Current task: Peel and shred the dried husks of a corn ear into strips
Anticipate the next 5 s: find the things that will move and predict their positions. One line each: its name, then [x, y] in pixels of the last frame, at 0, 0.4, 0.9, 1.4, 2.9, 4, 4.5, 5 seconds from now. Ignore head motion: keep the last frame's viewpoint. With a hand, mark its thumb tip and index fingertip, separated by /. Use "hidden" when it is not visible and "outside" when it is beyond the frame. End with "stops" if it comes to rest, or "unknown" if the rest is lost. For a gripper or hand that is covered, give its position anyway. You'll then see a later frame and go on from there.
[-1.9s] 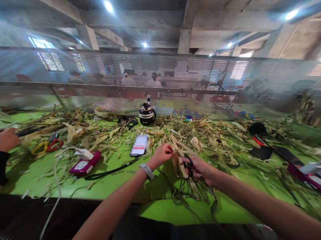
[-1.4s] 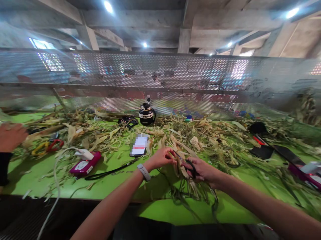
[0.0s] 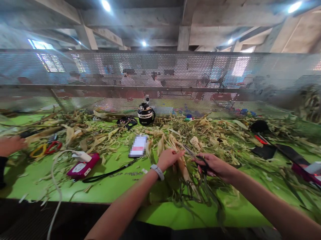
black-handled scissors: [200, 162] [200, 162] [192, 165] [188, 159] [195, 158] [203, 165] stops
corn ear with dried husks: [184, 168] [183, 163] [183, 163] [183, 163] [182, 162] [182, 160] stops
left hand: [183, 153]/[175, 160] [177, 156]/[175, 155] [176, 151]/[171, 150] [177, 151]/[173, 150] [175, 150]/[173, 148] [165, 142]/[163, 140] [161, 140]/[161, 137] [150, 125]/[149, 122]
right hand: [194, 159]/[194, 163] [194, 161]/[193, 162] [185, 169]/[187, 165] [187, 164]/[183, 157] [197, 162]/[192, 152] [205, 165]/[200, 161] [197, 145]/[194, 145] [173, 142]/[173, 146]

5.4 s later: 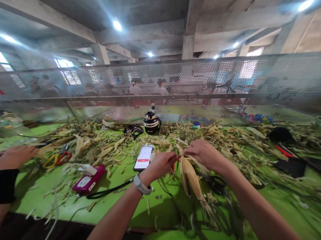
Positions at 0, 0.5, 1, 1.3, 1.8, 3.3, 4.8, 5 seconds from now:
corn ear with dried husks: [190, 175] [190, 176] [192, 182] [193, 184] [190, 177] [188, 181] [192, 183] [192, 182]
left hand: [181, 157]/[176, 165] [180, 158]/[181, 162] [177, 158]/[178, 156] [174, 154]/[175, 156] [175, 153]/[177, 156] [172, 150]/[172, 151] [176, 160]/[173, 161] [178, 164]/[174, 166]
right hand: [187, 153]/[183, 154] [186, 152]/[182, 150] [177, 163]/[175, 164] [173, 168]/[174, 168] [181, 155]/[183, 158] [170, 167]/[171, 167] [175, 165]/[170, 158] [173, 164]/[172, 163]

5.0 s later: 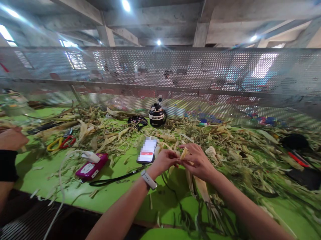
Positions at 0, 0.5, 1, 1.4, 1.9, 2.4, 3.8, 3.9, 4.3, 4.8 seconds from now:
corn ear with dried husks: [199, 183] [199, 183] [196, 176] [196, 175] [195, 179] [195, 174] [198, 182] [197, 182] [199, 186] [199, 187]
left hand: [185, 163]/[179, 164] [186, 172]/[183, 171] [183, 154]/[182, 154] [185, 153]/[183, 153] [181, 150]/[178, 152] [180, 149]/[178, 151] [182, 151]/[178, 150] [181, 150]/[177, 151] [180, 149]/[177, 150] [182, 152]/[181, 152]
right hand: [180, 162]/[177, 161] [178, 167]/[177, 166] [189, 149]/[186, 151] [188, 148]/[186, 150] [191, 159]/[180, 156] [188, 149]/[188, 149] [182, 157]/[183, 161] [183, 157]/[184, 160] [181, 162]/[178, 160] [181, 167]/[179, 168]

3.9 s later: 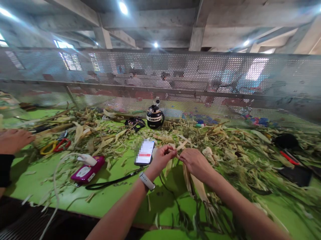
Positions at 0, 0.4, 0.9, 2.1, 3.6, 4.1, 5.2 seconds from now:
left hand: [179, 151]/[175, 152] [178, 150]/[175, 151] [179, 152]/[178, 153] [184, 161]/[180, 166] [179, 155]/[173, 151] [180, 156]/[175, 152] [179, 152]/[176, 153]
right hand: [181, 158]/[181, 161] [179, 163]/[176, 161] [179, 168]/[177, 168] [190, 142]/[191, 146] [198, 153]/[193, 150] [187, 152]/[187, 154] [182, 152]/[183, 156]

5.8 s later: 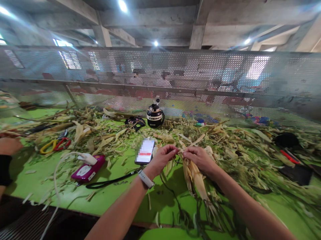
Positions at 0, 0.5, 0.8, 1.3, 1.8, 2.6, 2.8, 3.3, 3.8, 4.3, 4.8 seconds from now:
left hand: [180, 150]/[178, 152] [183, 155]/[179, 151] [182, 155]/[178, 148] [184, 159]/[181, 152] [176, 146]/[174, 150] [187, 161]/[182, 168] [188, 162]/[187, 169] [196, 179]/[194, 191] [192, 172]/[194, 182] [186, 158]/[187, 163] [184, 154]/[182, 158]
right hand: [184, 154]/[185, 160] [183, 157]/[186, 163] [184, 156]/[185, 157] [182, 155]/[183, 150] [185, 148]/[185, 149] [186, 148]/[184, 149] [181, 155]/[182, 155] [187, 145]/[189, 144] [182, 151]/[183, 151] [184, 146]/[182, 153] [192, 140]/[193, 153]

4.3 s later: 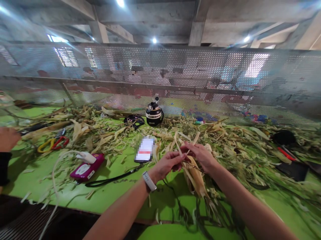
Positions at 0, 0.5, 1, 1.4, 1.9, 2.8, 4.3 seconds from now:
left hand: [185, 156]/[187, 160] [183, 152]/[182, 155] [181, 148]/[178, 152] [179, 146]/[180, 145] [180, 147]/[180, 145] [185, 153]/[183, 155] [179, 147]/[177, 150]
right hand: [183, 144]/[182, 151] [191, 138]/[192, 151] [183, 153]/[186, 160] [177, 159]/[180, 163] [173, 170]/[179, 175] [184, 144]/[182, 148] [183, 152]/[185, 159]

